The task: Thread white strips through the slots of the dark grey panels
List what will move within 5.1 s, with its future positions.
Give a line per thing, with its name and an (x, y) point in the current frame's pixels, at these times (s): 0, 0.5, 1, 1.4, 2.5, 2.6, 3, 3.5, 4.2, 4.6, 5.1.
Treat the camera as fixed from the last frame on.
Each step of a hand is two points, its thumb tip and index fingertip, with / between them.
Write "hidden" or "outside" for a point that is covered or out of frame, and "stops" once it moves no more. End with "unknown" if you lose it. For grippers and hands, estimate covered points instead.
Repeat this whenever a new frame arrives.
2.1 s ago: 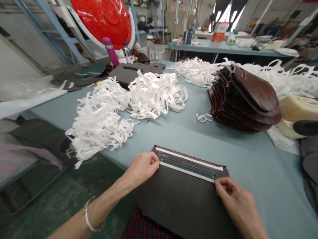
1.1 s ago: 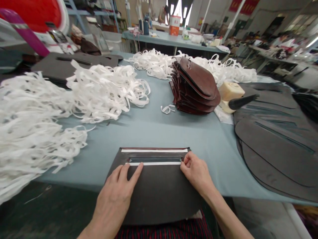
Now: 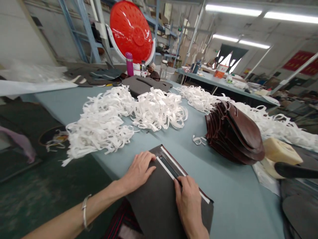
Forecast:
dark grey slotted panel with brown leather face: (164, 196) (164, 197) (164, 212) (166, 209) (172, 177) stops
white strip: (173, 179) (177, 184) (175, 186) (177, 187) (169, 185) stops
white strip: hidden hidden hidden hidden hidden hidden (130, 147) (159, 144) (173, 160) (174, 174) (161, 192)
left hand: (153, 164)/(155, 159) (154, 169)/(164, 162) (155, 170)/(163, 165) (160, 180)/(164, 167) (118, 142)/(126, 131) (111, 144)/(118, 130) (117, 147)/(124, 138) (121, 144)/(126, 138) (170, 164)/(170, 154) (158, 162)/(155, 166) (137, 174)/(136, 178)
right hand: (177, 179)/(176, 181) (164, 167)/(159, 164) (196, 223)/(189, 208) (197, 221)/(189, 211) (135, 148)/(134, 153) unknown

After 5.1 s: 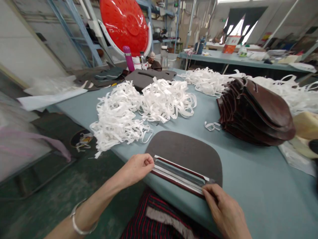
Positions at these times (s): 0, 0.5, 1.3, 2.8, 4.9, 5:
dark grey slotted panel with brown leather face: (184, 163) (184, 163) (184, 163) (177, 161) hidden outside
white strip: (178, 178) (178, 176) (181, 175) (169, 162) hidden hidden
left hand: (153, 164)/(153, 167) (150, 161)/(152, 165) (153, 174)/(161, 165) (157, 165)/(159, 156) unknown
right hand: (204, 190)/(204, 194) (203, 187)/(205, 194) (211, 188)/(210, 194) (174, 162)/(171, 163) outside outside

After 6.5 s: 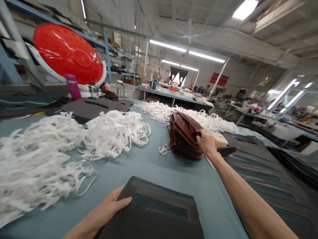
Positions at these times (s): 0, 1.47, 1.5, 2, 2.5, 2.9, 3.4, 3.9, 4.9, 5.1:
dark grey slotted panel with brown leather face: (154, 216) (146, 235) (144, 235) (140, 225) outside stops
white strip: hidden hidden hidden hidden hidden (120, 170) (133, 182) (157, 201) (154, 205) (154, 205)
left hand: (136, 198)/(144, 188) outside/(112, 231) outside/(112, 229) (113, 220)/(119, 208) (110, 162)/(114, 153) (120, 173)/(124, 173) (127, 163)/(134, 153) (157, 190)/(157, 182) (123, 194)/(121, 199) (123, 194)/(120, 200)

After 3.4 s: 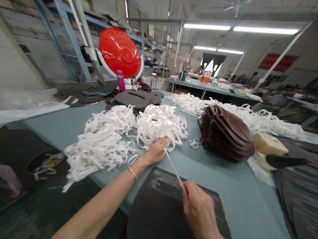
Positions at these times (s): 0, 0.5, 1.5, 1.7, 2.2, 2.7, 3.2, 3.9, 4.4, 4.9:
dark grey slotted panel with brown leather face: (174, 209) (174, 209) (174, 209) (174, 209) (174, 209) (174, 209) (178, 208) (173, 219) (166, 222) (158, 209)
white strip: (173, 167) (196, 191) (189, 193) (189, 193) (188, 192) (183, 184) (188, 185) (184, 188) (183, 187) (185, 182)
left hand: (163, 148)/(169, 142) (195, 180)/(194, 173) (161, 173)/(159, 177) (161, 173)/(158, 178) (163, 175)/(159, 174) (166, 189)/(172, 179) (165, 180)/(168, 170) (163, 176)/(171, 169) (162, 176)/(170, 169) (133, 164)/(141, 155)
right hand: (185, 187)/(185, 195) (202, 197)/(197, 196) (218, 212)/(218, 221) (219, 211)/(219, 221) (223, 214)/(222, 220) (206, 205)/(201, 201) (181, 177)/(180, 177) (194, 197)/(187, 191) (204, 211)/(200, 203) (163, 175)/(159, 171)

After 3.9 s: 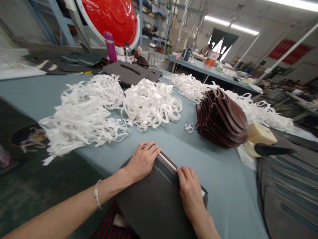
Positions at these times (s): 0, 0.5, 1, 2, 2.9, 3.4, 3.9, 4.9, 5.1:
dark grey slotted panel with brown leather face: (159, 196) (154, 197) (148, 186) (164, 196) stops
white strip: hidden hidden hidden (165, 170) (170, 183) (171, 177) stops
left hand: (154, 156)/(163, 150) (153, 156)/(161, 150) (121, 143)/(131, 134) (161, 165)/(165, 169) (163, 182)/(162, 185) (148, 163)/(147, 167) (147, 159)/(145, 164) (151, 183)/(161, 170) (155, 184)/(162, 170)
right hand: (182, 176)/(177, 171) (191, 188)/(187, 182) (153, 155)/(149, 151) (173, 174)/(170, 180) (180, 185)/(180, 193) (192, 189)/(191, 193) (193, 186)/(192, 191) (198, 190)/(197, 195) (198, 190)/(197, 195)

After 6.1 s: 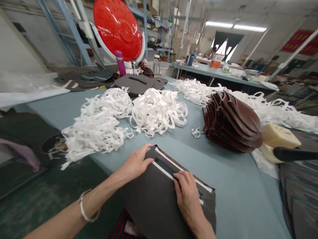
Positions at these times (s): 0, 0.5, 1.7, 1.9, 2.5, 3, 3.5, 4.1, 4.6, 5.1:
dark grey slotted panel with brown leather face: (166, 196) (164, 193) (164, 201) (164, 200) (166, 199) (169, 200) (169, 198) (172, 194) (169, 193) (191, 176)
white strip: (172, 177) (167, 172) (173, 180) (170, 177) (180, 185) (179, 184) (181, 184) (183, 184) (182, 186) (190, 183)
left hand: (153, 157)/(153, 146) (154, 166)/(154, 162) (155, 174)/(162, 169) (157, 178)/(166, 172) (168, 191)/(179, 183) (181, 205)/(191, 197) (189, 216)/(200, 206) (173, 192)/(179, 178) (178, 204)/(183, 178) (175, 180)/(181, 167)
right hand: (177, 180)/(172, 177) (171, 171)/(169, 174) (186, 192)/(181, 185) (176, 183)/(170, 179) (191, 199)/(187, 196) (203, 211)/(199, 209) (211, 223)/(201, 217) (197, 206)/(188, 196) (191, 235)/(183, 213) (166, 209)/(159, 202)

